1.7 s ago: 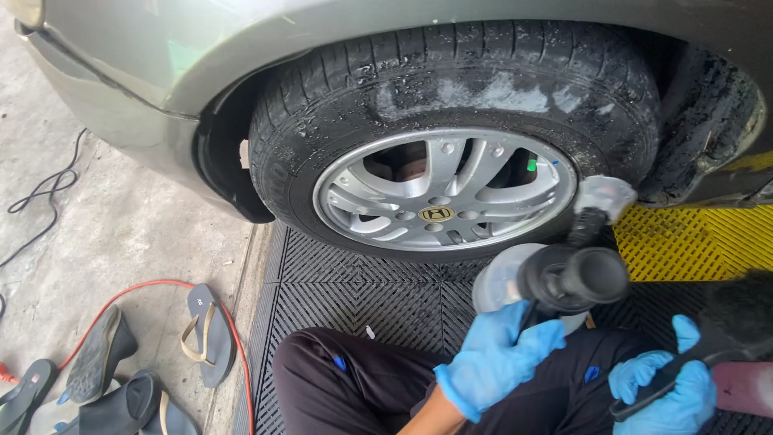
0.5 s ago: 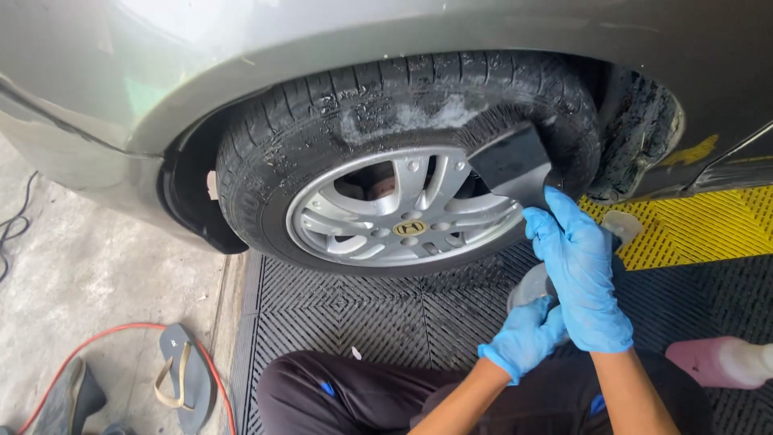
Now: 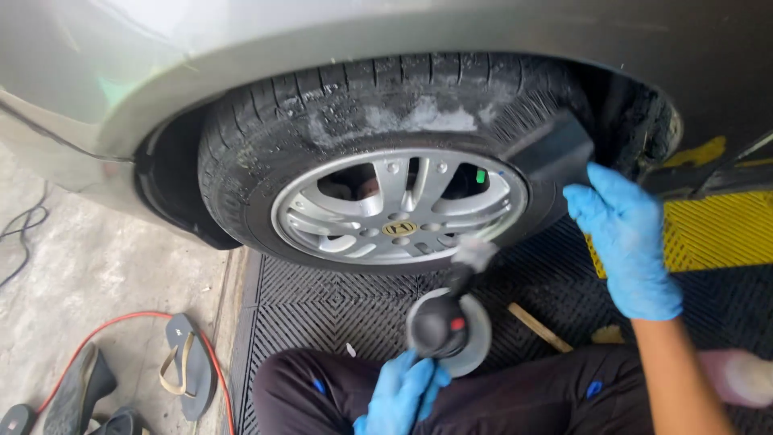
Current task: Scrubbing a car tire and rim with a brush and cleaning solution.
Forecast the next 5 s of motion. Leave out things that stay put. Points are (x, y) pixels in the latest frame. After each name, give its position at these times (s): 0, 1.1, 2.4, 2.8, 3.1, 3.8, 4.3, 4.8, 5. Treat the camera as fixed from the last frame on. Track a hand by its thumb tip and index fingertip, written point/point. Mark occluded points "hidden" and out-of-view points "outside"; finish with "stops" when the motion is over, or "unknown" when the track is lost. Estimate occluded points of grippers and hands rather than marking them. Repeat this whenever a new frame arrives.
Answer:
pump sprayer with black top and white bottle: (444, 329) (462, 332) (292, 354) (345, 341) (401, 325) (309, 330) (283, 322) (278, 325) (272, 326)
black tire scrub brush: (546, 145) (563, 187) (563, 192) (572, 204) (576, 207) (473, 120) (489, 129) (507, 138) (551, 140)
left hand: (427, 359)/(440, 365) (435, 390)/(455, 357) (261, 422)/(299, 389) (295, 424)/(333, 393) (359, 403)/(406, 397) (283, 366)/(315, 358) (274, 342)/(290, 350) (262, 343)/(277, 352) (258, 343)/(271, 349)
right hand: (571, 193)/(576, 167) (562, 226)/(566, 224) (558, 234)/(553, 233) (566, 246)/(559, 235) (567, 250)/(564, 237) (506, 167)/(517, 142) (522, 173)/(539, 180) (531, 182)/(542, 172) (565, 177)/(574, 195)

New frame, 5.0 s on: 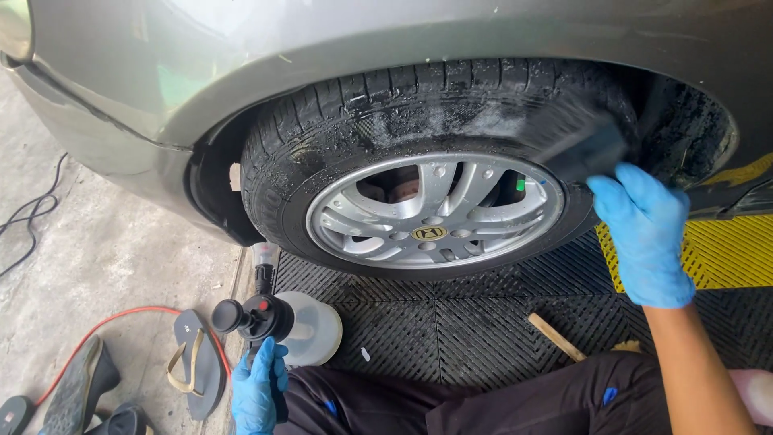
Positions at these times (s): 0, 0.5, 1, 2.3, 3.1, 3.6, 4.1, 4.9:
pump sprayer with black top and white bottle: (283, 324) (278, 321) (278, 316) (275, 320) (270, 329) stops
black tire scrub brush: (580, 143) (575, 127) (602, 183) (507, 157) (580, 190) (600, 163) (619, 173) (608, 169)
left hand: (268, 340)/(280, 347) (266, 338)/(278, 345) (266, 334)/(276, 341) (259, 337)/(273, 342) (253, 348)/(260, 352) unknown
right hand: (593, 180)/(601, 199) (591, 179)/(594, 198) (593, 228)/(594, 231) (519, 196)/(539, 202) (580, 220)/(582, 220) (597, 208)/(603, 198) (603, 222)/(596, 214) (595, 214)/(590, 209)

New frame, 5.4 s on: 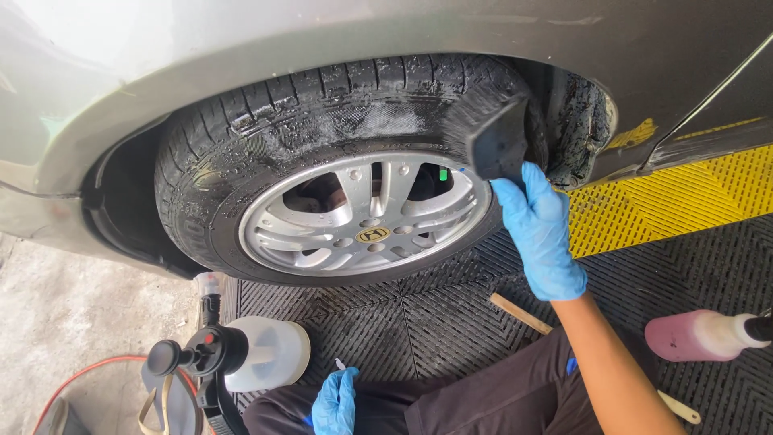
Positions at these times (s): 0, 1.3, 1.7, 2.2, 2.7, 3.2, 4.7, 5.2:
black tire scrub brush: (493, 135) (526, 166) (517, 132) (510, 142) (513, 159) (523, 135) (531, 209) (537, 211)
right hand: (500, 191)/(508, 185) (529, 206)/(522, 201) (522, 177)/(513, 183) (519, 184)/(523, 179) (520, 201)/(531, 198) (531, 173)/(523, 183) (537, 231)/(537, 238) (542, 222)/(531, 245)

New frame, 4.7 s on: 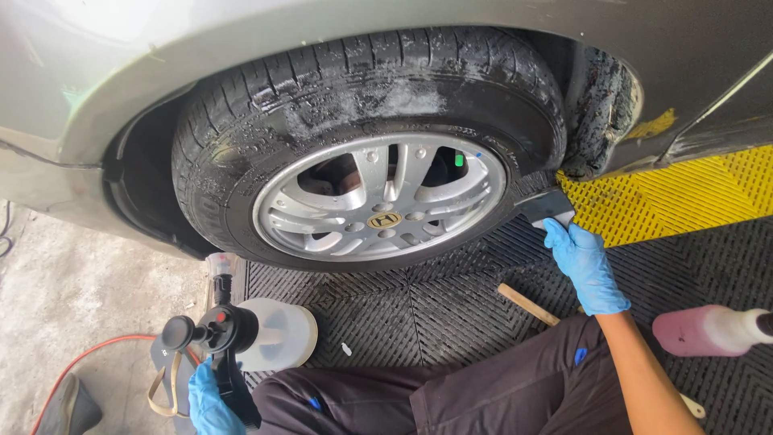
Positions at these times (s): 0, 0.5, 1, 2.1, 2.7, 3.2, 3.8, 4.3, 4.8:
pump sprayer with black top and white bottle: hidden (251, 338) (252, 340) (262, 345) (405, 334) (354, 323) (360, 331) (290, 339) (280, 339)
black tire scrub brush: (543, 203) (551, 205) (556, 186) (507, 148) (544, 169) (537, 149) (509, 150) (447, 111) (410, 116)
right hand: (549, 225)/(548, 232) (555, 216)/(543, 239) (563, 204)/(544, 233) (517, 178)/(528, 186) (549, 196)/(545, 204) (539, 180)/(532, 186) (517, 184)/(511, 176) (466, 133)/(500, 154) (434, 138)/(467, 150)

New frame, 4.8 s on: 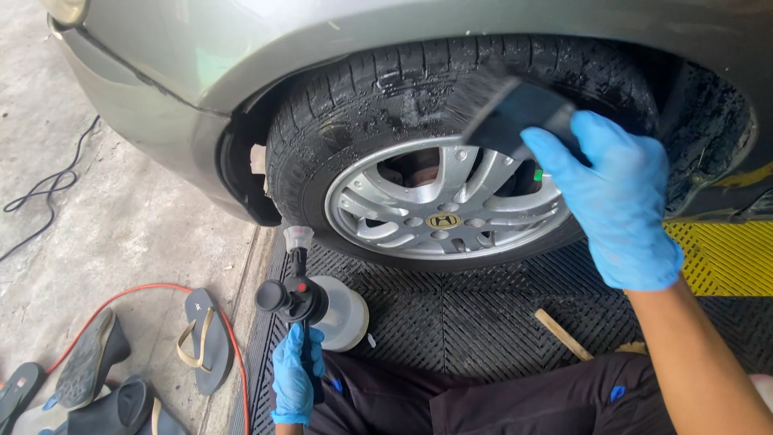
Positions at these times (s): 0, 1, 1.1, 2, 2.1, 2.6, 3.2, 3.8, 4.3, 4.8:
pump sprayer with black top and white bottle: (316, 308) (288, 308) stops
black tire scrub brush: (510, 116) (572, 126) (500, 129) (584, 139) (529, 129) (547, 138) (497, 135) (487, 119) (537, 143) (598, 164)
right hand: (530, 140)/(560, 159) (574, 183)/(584, 166) (531, 181)/(547, 157) (595, 189)/(618, 132) (562, 180)/(576, 124) (579, 182)/(592, 132) (533, 177)/(554, 135) (527, 167)/(544, 108) (550, 182)/(572, 135) (592, 199)/(621, 164)

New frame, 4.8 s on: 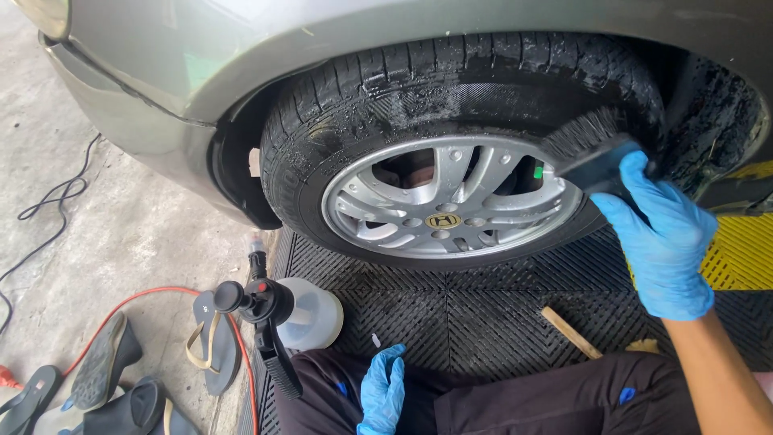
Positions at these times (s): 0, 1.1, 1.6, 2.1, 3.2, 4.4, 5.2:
black tire scrub brush: (594, 157) (600, 181) (602, 180) (599, 168) (567, 138) (624, 130) (485, 104)
right hand: (589, 193)/(618, 156) (582, 213)/(605, 193) (596, 213)/(617, 195) (592, 205)/(610, 183) (567, 177)/(584, 150) (624, 191)/(647, 142) (540, 128)/(527, 116)

